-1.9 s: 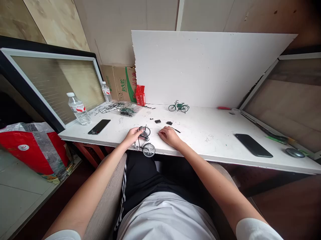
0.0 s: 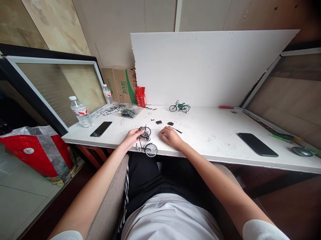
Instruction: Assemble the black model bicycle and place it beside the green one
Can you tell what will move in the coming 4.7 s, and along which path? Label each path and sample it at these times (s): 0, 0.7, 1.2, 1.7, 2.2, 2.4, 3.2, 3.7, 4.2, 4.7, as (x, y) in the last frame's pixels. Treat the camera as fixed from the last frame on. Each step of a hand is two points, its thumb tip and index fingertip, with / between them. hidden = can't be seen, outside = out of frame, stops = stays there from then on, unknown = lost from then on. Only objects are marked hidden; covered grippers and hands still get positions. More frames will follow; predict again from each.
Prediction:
black model bicycle: (147, 141) (153, 139) (155, 140) (156, 141) (158, 145) (157, 145) (155, 144) (155, 146) (155, 147) (155, 149)
left hand: (146, 131)/(146, 130) (155, 129)/(154, 127) (157, 130)/(157, 126) (158, 131)/(158, 127) (161, 132)/(160, 128) (160, 132)/(161, 128) (161, 132)/(161, 130) (162, 133)/(161, 130) stops
right hand: (161, 135)/(160, 135) (160, 124)/(160, 125) (156, 129)/(156, 129) (157, 129)/(156, 129) (157, 127)/(157, 129) (157, 128)/(158, 129) (157, 131)/(156, 132) (157, 133)/(158, 133) stops

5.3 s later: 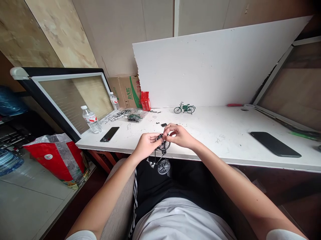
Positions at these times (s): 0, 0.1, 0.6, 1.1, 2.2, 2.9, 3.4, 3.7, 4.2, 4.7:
black model bicycle: (161, 154) (161, 154) (162, 153) (161, 153) (161, 154) (163, 157) (155, 150) (149, 145) (142, 142) (140, 142)
left hand: (168, 139)/(167, 135) (168, 140)/(167, 136) (166, 138)/(167, 136) (162, 131)/(163, 138) (164, 138)/(162, 136) (165, 140)/(162, 140) (155, 134)/(153, 135) (148, 131)/(145, 131) (141, 128)/(138, 129) (139, 129)/(137, 130)
right hand: (163, 139)/(164, 139) (163, 139)/(164, 139) (164, 139)/(165, 139) (163, 133)/(162, 134) (165, 133)/(163, 136) (164, 134)/(163, 137) (180, 122)/(177, 122) (183, 130)/(181, 130) (171, 133)/(168, 133) (155, 134)/(155, 130)

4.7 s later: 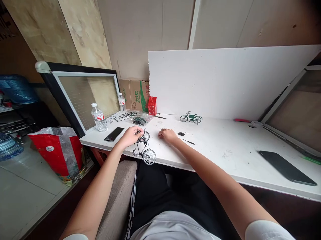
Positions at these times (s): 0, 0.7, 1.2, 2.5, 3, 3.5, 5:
black model bicycle: (145, 147) (145, 150) (155, 157) (168, 158) stops
left hand: (146, 133)/(143, 133) (147, 135)/(145, 136) (159, 142)/(156, 142) (168, 143)/(167, 143) (167, 142)/(168, 143) (167, 142)/(167, 143) (164, 142)/(165, 143)
right hand: (159, 139)/(159, 135) (158, 137)/(159, 138) (169, 143)/(168, 145) (170, 144)/(166, 144) (169, 144)/(167, 145) (170, 143)/(168, 144) (169, 145)/(167, 144)

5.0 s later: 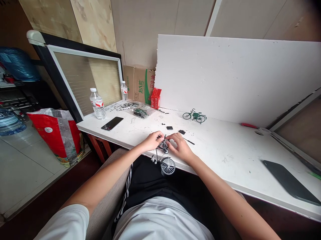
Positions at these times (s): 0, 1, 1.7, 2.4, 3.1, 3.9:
thin black screwdriver: (189, 141) (188, 137) (172, 136) (170, 140) stops
right hand: (167, 142)/(166, 141) (191, 138)/(191, 142) (175, 135)/(174, 136) (170, 138)/(172, 139) (172, 141)/(170, 140) (172, 138)/(171, 138)

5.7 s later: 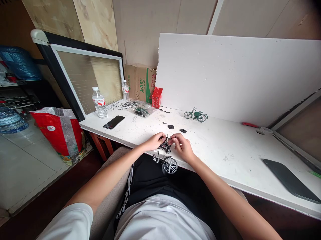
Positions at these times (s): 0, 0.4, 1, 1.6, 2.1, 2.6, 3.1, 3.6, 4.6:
thin black screwdriver: (172, 139) (172, 139) (170, 134) (168, 133) hidden hidden hidden hidden hidden
right hand: (173, 139)/(171, 138) (173, 139)/(171, 139) (171, 132)/(170, 135) stops

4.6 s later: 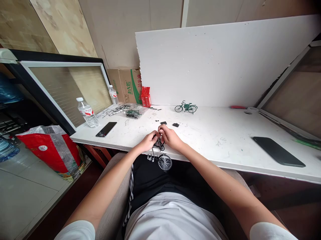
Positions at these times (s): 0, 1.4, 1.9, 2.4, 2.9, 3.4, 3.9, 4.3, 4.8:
right hand: (160, 130)/(160, 133) (160, 130)/(160, 133) (160, 130)/(160, 133) (160, 130)/(160, 133) (160, 132)/(160, 134) (159, 133)/(159, 135) (157, 134)/(153, 129) (160, 130)/(155, 128) (159, 131)/(156, 129)

